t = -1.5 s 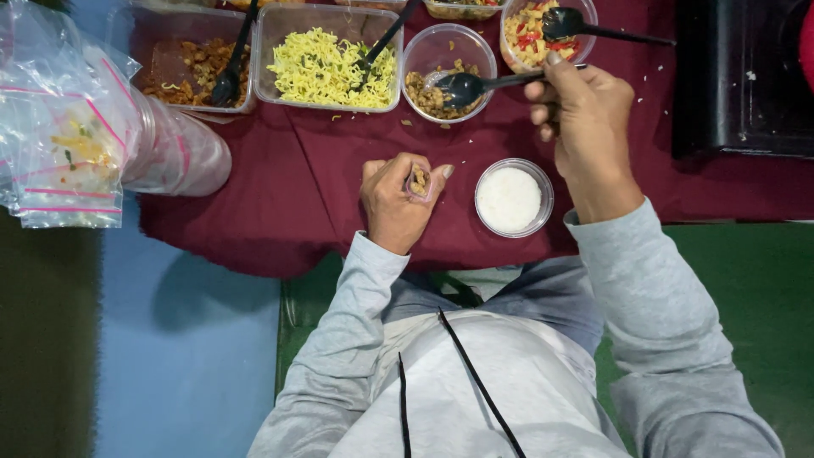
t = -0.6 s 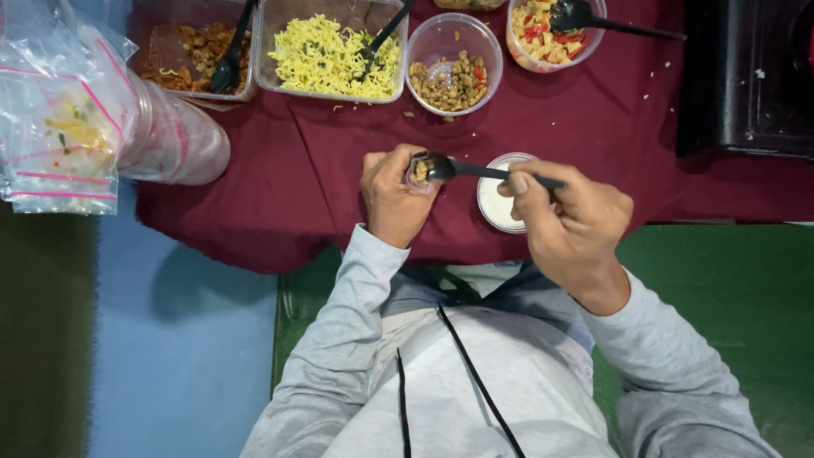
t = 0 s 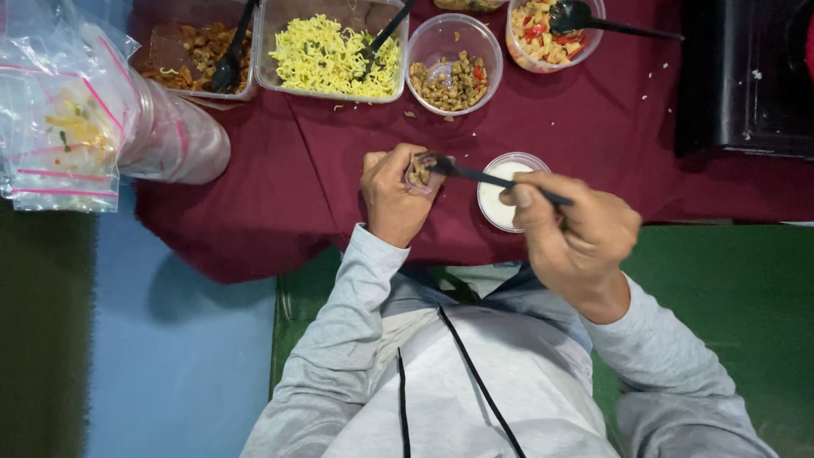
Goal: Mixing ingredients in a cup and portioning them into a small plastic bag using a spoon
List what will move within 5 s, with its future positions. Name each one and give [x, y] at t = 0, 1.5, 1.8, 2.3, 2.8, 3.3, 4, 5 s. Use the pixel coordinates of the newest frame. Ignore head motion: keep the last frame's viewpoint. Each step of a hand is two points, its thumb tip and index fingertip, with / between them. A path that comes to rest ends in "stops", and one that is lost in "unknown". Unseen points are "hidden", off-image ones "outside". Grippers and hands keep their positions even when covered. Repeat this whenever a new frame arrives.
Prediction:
black plastic spork: [496, 181] [497, 64] [497, 74] [490, 70] [514, 49] [512, 48] [501, 54] [509, 68]
right hand: [522, 188]/[524, 177] [512, 61]/[516, 58] [510, 64]/[515, 69] [500, 71]/[505, 72] [533, 44]/[536, 46] [537, 34]/[531, 43] [529, 31]/[517, 58] [551, 44]/[544, 66]

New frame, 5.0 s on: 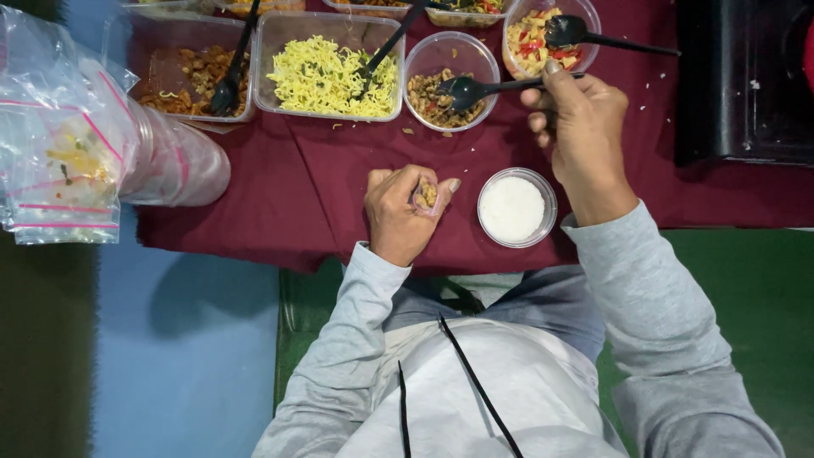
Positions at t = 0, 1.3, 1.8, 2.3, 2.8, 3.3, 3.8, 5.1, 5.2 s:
black plastic spork: [506, 85] [486, 208] [515, 80] [484, 92] [486, 99] stops
small clear zip bag with food: [426, 195] [415, 194] [417, 194] [416, 194] [412, 194] [410, 198] [418, 195] [440, 204] [438, 207]
left hand: [456, 180]/[432, 192] [447, 181]/[424, 184] [450, 178]/[426, 190] [451, 178]/[428, 190] [446, 177]/[423, 188] [439, 180]/[421, 191] [442, 184]/[420, 172] [435, 230]/[428, 210] [438, 236]/[428, 208]
right hand: [548, 63]/[541, 83] [513, 220]/[515, 206] [557, 72]/[541, 99] [533, 98]/[528, 88] [453, 217]/[458, 213] [427, 224]/[423, 211] [436, 221]/[433, 216] [495, 213]/[480, 208] [494, 212]/[481, 209]

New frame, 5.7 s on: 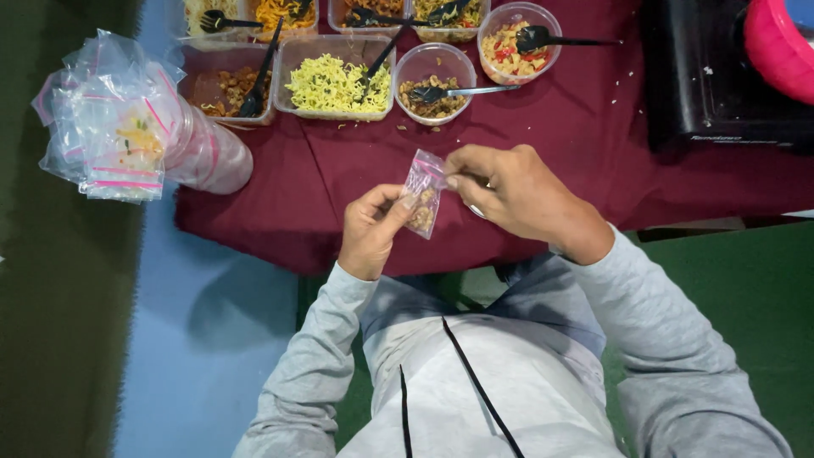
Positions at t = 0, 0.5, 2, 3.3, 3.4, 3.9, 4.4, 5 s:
small clear zip bag with food: [424, 193] [413, 195] [434, 200] [429, 178] [431, 178] [430, 182] [448, 173] [448, 173]
left hand: [411, 200]/[413, 194] [404, 197]/[407, 191] [426, 189]/[429, 187] [414, 165]/[414, 155] [416, 165]/[417, 153] [423, 179]/[420, 168] [382, 165]/[382, 163] [370, 166]/[369, 165]
right hand: [455, 181]/[446, 173] [424, 215]/[424, 169] [449, 182]/[442, 172] [571, 212]/[566, 203] [575, 227]/[571, 217] [562, 270]/[560, 265] [553, 278]/[552, 272] [461, 184]/[461, 161]

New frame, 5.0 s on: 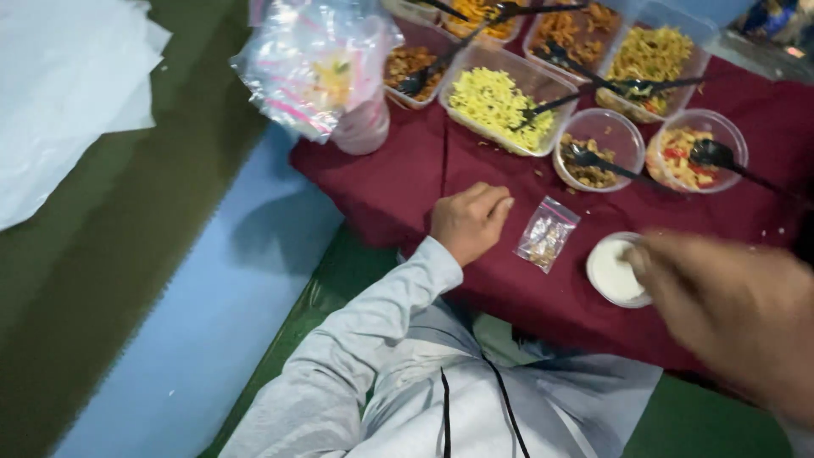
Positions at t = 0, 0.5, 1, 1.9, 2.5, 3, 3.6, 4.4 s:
small empty clear zip bag: hidden hidden hidden outside [639, 304] [615, 329] [605, 326] [609, 348]
left hand: [507, 200]/[506, 199] [512, 193]/[508, 193] [518, 192]/[511, 196] [519, 193]/[515, 196] [553, 236]/[551, 224] [610, 333]/[607, 332] [590, 328]/[571, 271] [597, 334]/[598, 333]
right hand: [628, 270]/[635, 248] [409, 16]/[409, 18] unknown

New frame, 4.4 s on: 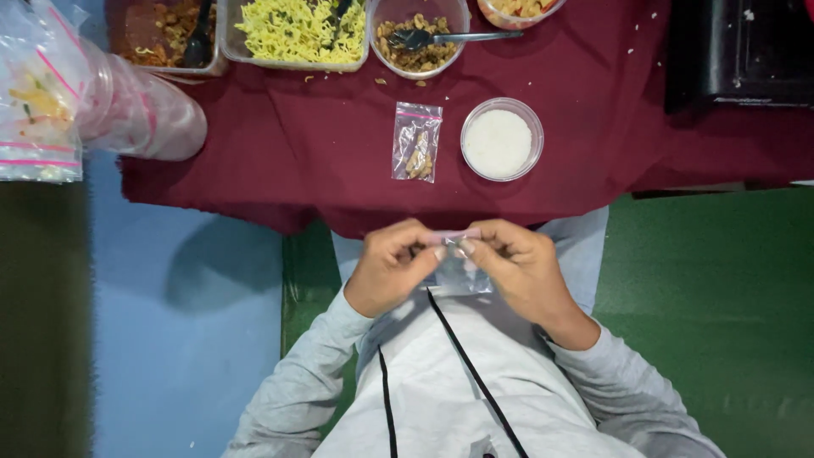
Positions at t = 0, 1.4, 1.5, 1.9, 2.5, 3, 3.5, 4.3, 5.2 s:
small empty clear zip bag: [457, 262] [441, 258] [443, 260] [444, 263] [445, 257] [442, 254] [445, 247] [450, 255] [449, 240]
left hand: [443, 252]/[442, 252] [435, 234]/[440, 245] [436, 237]/[439, 248] [439, 239]/[443, 245] [436, 225]/[442, 228] [439, 219]/[444, 219] [451, 224]/[449, 220] [451, 230]/[455, 229] [446, 212]/[454, 209]
right hand: [460, 246]/[455, 241] [451, 237]/[447, 228] [451, 238]/[449, 229] [445, 240]/[445, 235] [452, 226]/[448, 226] [450, 228]/[449, 231] [456, 230]/[451, 222] [461, 241]/[451, 234] [463, 223]/[454, 221]

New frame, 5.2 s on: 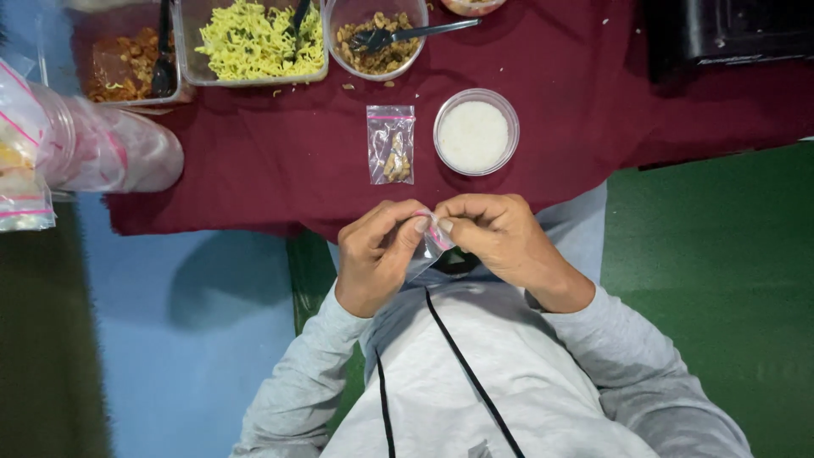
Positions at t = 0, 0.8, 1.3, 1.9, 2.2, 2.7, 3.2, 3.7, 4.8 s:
small empty clear zip bag: [429, 244] [411, 203] [411, 188] [413, 203] [416, 211] [404, 196] [379, 177] [394, 179] [390, 186]
left hand: [421, 217]/[430, 212] [403, 204]/[368, 189] [422, 203]/[420, 199] [410, 200]/[413, 205] [408, 201]/[413, 210] [416, 208]/[415, 213] [400, 195]/[399, 206] [404, 194]/[400, 199] [401, 177]/[390, 175]
right hand: [444, 224]/[434, 223] [455, 197]/[447, 192] [442, 196]/[431, 197] [434, 205]/[425, 205] [434, 207]/[423, 210] [429, 195]/[419, 200] [423, 184]/[421, 174] [432, 162]/[419, 156] [398, 171]/[404, 170]

